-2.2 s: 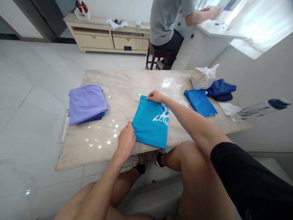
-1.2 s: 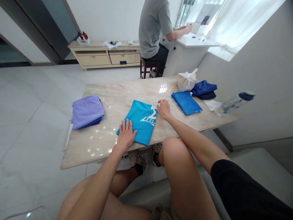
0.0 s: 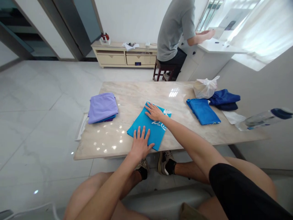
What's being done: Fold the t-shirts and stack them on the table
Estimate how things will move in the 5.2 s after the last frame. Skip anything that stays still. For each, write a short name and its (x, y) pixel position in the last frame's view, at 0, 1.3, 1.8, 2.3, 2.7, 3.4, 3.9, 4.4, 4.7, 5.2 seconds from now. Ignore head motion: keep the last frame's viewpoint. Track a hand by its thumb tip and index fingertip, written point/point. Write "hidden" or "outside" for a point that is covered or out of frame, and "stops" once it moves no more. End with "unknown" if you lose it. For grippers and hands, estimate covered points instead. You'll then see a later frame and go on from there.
turquoise t-shirt with white logo: (149, 126) (153, 127) (152, 128) (155, 127) (156, 117) (164, 104) (168, 112) (163, 128) (162, 132) (162, 132)
left hand: (153, 142)/(150, 129) (139, 124)/(137, 125) (147, 121)/(138, 127) (149, 121)/(141, 125) (146, 112)/(141, 115) (153, 99)/(145, 98) (155, 105)/(145, 106) (152, 120)/(144, 121) (151, 128)/(145, 128) (151, 147)/(149, 141)
right hand: (145, 112)/(145, 106) (173, 125)/(173, 123) (161, 122)/(168, 126) (164, 121)/(166, 123) (171, 110)/(171, 114) (183, 92)/(181, 95) (184, 97)/(183, 100) (172, 115)/(175, 117) (174, 122)/(175, 123) (176, 138)/(178, 136)

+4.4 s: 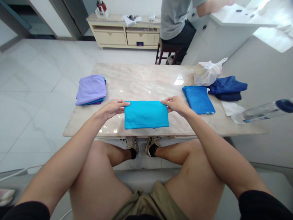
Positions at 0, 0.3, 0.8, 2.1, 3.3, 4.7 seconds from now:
turquoise t-shirt with white logo: (146, 114) (148, 119) (148, 119) (146, 118) (111, 154) (69, 98)
left hand: (133, 105)/(127, 106) (135, 114)/(129, 113) (135, 132)/(133, 126) (144, 135)/(141, 143) (87, 166)/(101, 151) (105, 151)/(111, 143)
right hand: (159, 102)/(163, 105) (162, 110)/(163, 111) (162, 125)/(163, 123) (155, 131)/(160, 134) (123, 152)/(130, 159) (168, 140)/(171, 126)

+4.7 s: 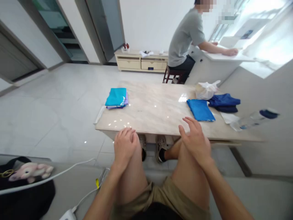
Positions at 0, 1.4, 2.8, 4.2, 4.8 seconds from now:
left hand: (134, 133)/(136, 130) (150, 143)/(152, 131) (164, 145)/(165, 136) (155, 143)/(155, 132) (154, 143)/(154, 132)
right hand: (178, 126)/(179, 120) (168, 157)/(186, 143) (174, 156)/(192, 142) (178, 155)/(197, 142) (178, 155)/(197, 142)

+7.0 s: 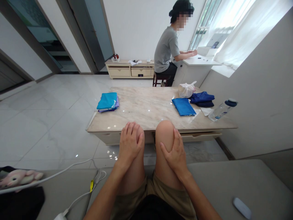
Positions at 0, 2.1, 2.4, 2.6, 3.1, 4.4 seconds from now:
blue Yantai Marathon t-shirt: (184, 106) (183, 100) (163, 76) (138, 89) hidden (146, 107)
left hand: (140, 134)/(139, 125) (139, 124)/(138, 125) (141, 122)/(139, 124) (140, 120)/(138, 122) unknown
right hand: (161, 142)/(175, 128) (183, 87)/(183, 89) (173, 53)/(172, 56) (152, 86)/(152, 87) (146, 111)/(145, 111) (153, 111)/(151, 110)

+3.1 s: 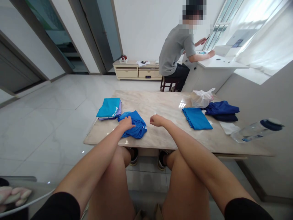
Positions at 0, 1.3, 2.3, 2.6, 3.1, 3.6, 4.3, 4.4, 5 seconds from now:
blue Yantai Marathon t-shirt: hidden (152, 120) (135, 115) (153, 121) (152, 126) (153, 120) (153, 122) (154, 120) (155, 119)
right hand: (151, 123)/(151, 123) (160, 124)/(158, 122) (157, 114)/(156, 116) (152, 110)/(152, 112) (158, 120)/(165, 120) (172, 105)/(171, 109) (152, 107)/(151, 107) (154, 104)/(153, 104) (172, 98)/(173, 102)

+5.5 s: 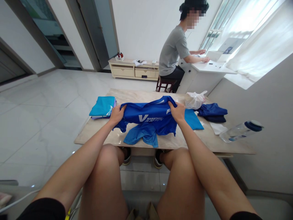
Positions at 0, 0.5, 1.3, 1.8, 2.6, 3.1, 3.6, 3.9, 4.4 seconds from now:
blue Yantai Marathon t-shirt: (146, 120) (146, 131) (148, 143) (147, 133) (147, 135) (147, 135) (147, 126) (146, 130) (144, 125)
left hand: (126, 105)/(125, 110) (134, 121)/(135, 124) (133, 133)/(133, 131) (127, 120)/(129, 120) (130, 123)/(130, 125) (130, 125)/(129, 126) (115, 112)/(117, 111) (96, 106)/(97, 108) (87, 102)/(89, 105)
right hand: (169, 101)/(171, 108) (157, 122)/(158, 124) (162, 129)/(160, 127) (166, 118)/(162, 116) (165, 122)/(161, 122) (165, 122)/(161, 122) (178, 106)/(173, 105) (188, 103)/(187, 103) (199, 101)/(196, 104)

